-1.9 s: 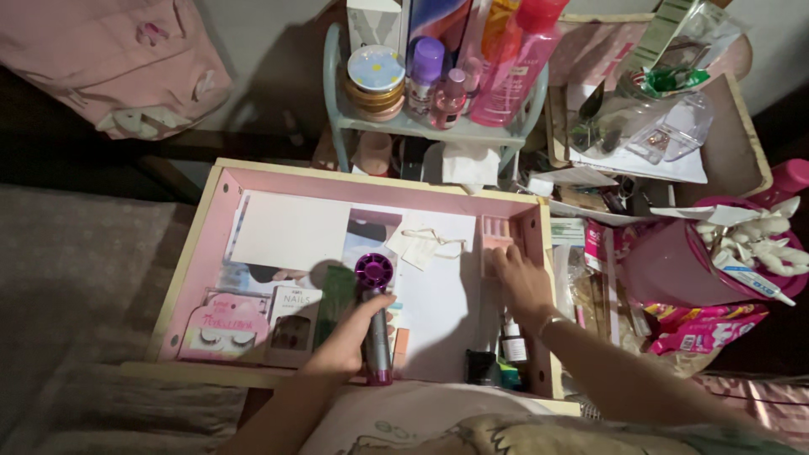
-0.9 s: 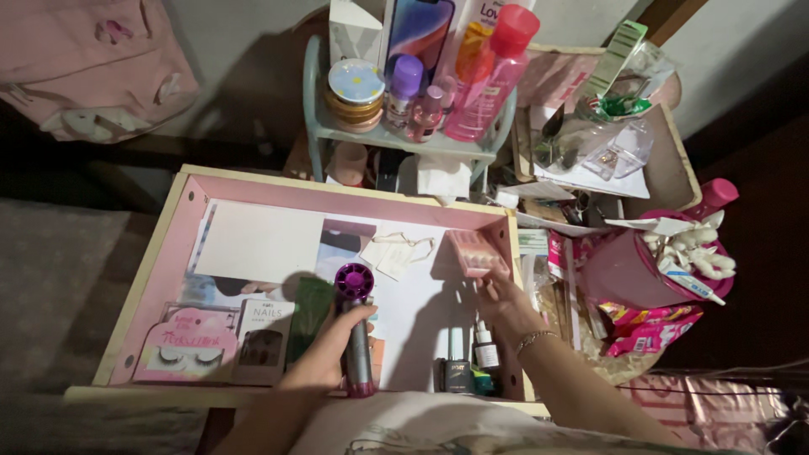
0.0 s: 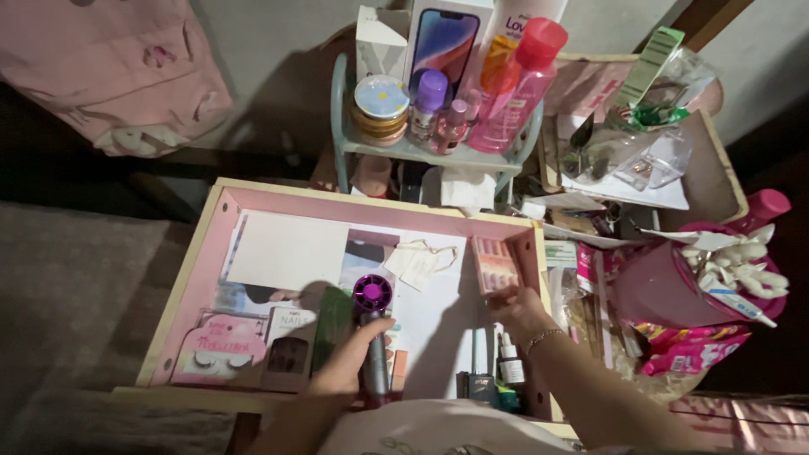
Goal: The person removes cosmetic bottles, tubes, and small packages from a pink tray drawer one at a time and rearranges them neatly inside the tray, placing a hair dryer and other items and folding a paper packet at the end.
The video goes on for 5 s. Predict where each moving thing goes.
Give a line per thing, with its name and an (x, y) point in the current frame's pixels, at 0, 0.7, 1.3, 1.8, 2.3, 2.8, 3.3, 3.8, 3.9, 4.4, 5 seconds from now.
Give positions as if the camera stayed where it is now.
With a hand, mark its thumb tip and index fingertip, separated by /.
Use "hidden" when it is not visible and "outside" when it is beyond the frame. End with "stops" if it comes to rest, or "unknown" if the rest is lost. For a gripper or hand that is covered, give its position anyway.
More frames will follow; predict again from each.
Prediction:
grey and purple handheld fan (mini hair dryer): (373, 332) (406, 326) (443, 330) (498, 317) (506, 310) (466, 290) (468, 272) (464, 270) (461, 272) stops
left hand: (389, 321)/(388, 330) (429, 317)/(420, 322) (463, 330)/(438, 311) (518, 305)/(494, 296) (481, 305)/(461, 289) (421, 320)/(422, 286) (417, 324)/(430, 309) (416, 298)/(417, 280) (409, 290)/(412, 280) (434, 304)/(438, 309) (439, 298)/(435, 250)
right hand: (507, 290)/(511, 291) (476, 292)/(477, 291) (512, 315)/(486, 313) (514, 350)/(502, 319) (517, 345)/(510, 313) (483, 312)/(480, 291) (482, 290)/(489, 274) (470, 287)/(478, 269) (467, 291)/(477, 270) (451, 288)/(442, 287) (487, 318)/(481, 319)

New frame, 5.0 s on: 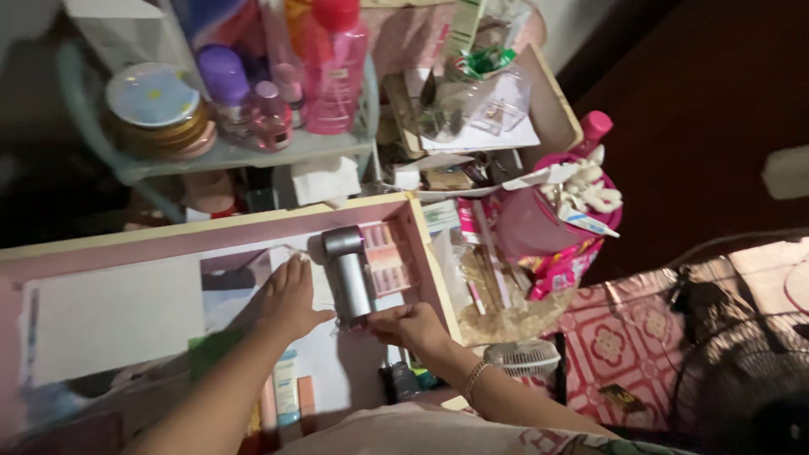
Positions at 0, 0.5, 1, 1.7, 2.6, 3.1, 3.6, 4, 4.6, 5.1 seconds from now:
white paper packet with strings: (307, 278) (314, 283) (312, 279) (300, 285) (402, 332) (442, 355) (409, 350) (405, 332) (400, 286) (424, 278)
left hand: (327, 311)/(307, 259) (325, 312)/(317, 295) (325, 299)/(299, 267) (318, 302)/(307, 294) (404, 352)/(406, 342) (444, 344)/(440, 360) (419, 355)/(406, 335) (411, 347)/(384, 348) (404, 304)/(390, 301) (425, 305)/(419, 292)
right hand: (380, 320)/(375, 322) (401, 318)/(390, 321) (400, 338)/(390, 341) (434, 353)/(427, 336) (419, 349)/(412, 349) (476, 362)/(453, 313) (444, 351)/(425, 346) (432, 336)/(424, 314) (428, 330)/(414, 306) (443, 329)/(445, 291)

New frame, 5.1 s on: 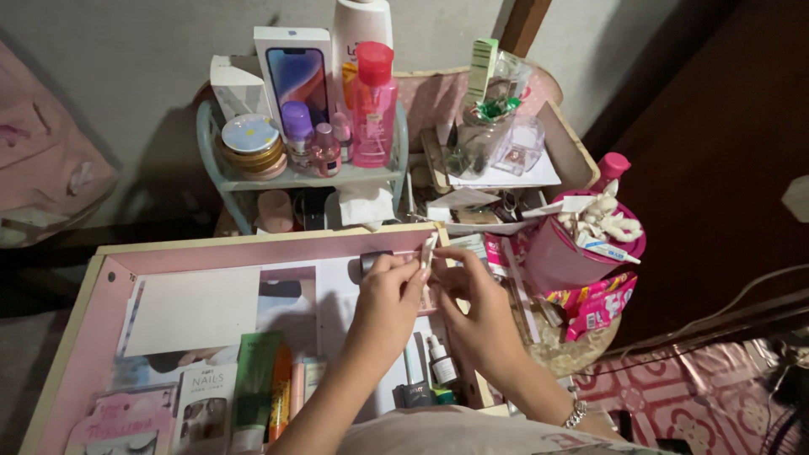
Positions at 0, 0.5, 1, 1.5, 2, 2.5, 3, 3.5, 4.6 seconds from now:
white paper packet with strings: (426, 257) (419, 300) (414, 306) (410, 307) (406, 320) (446, 338) (409, 322) (409, 325) (455, 316)
left hand: (423, 273)/(421, 267) (429, 327)/(424, 317) (422, 343)/(413, 334) (423, 354)/(420, 338) (421, 372)/(422, 365) (444, 347)/(450, 335) (399, 318)/(415, 305) (402, 321)/(419, 311) (457, 307)/(462, 289)
right hand: (435, 291)/(437, 258) (429, 326)/(419, 288) (430, 337)/(418, 319) (421, 355)/(406, 326) (422, 327)/(412, 312) (444, 307)/(411, 303) (435, 324)/(417, 288) (422, 330)/(410, 312) (481, 304)/(463, 294)

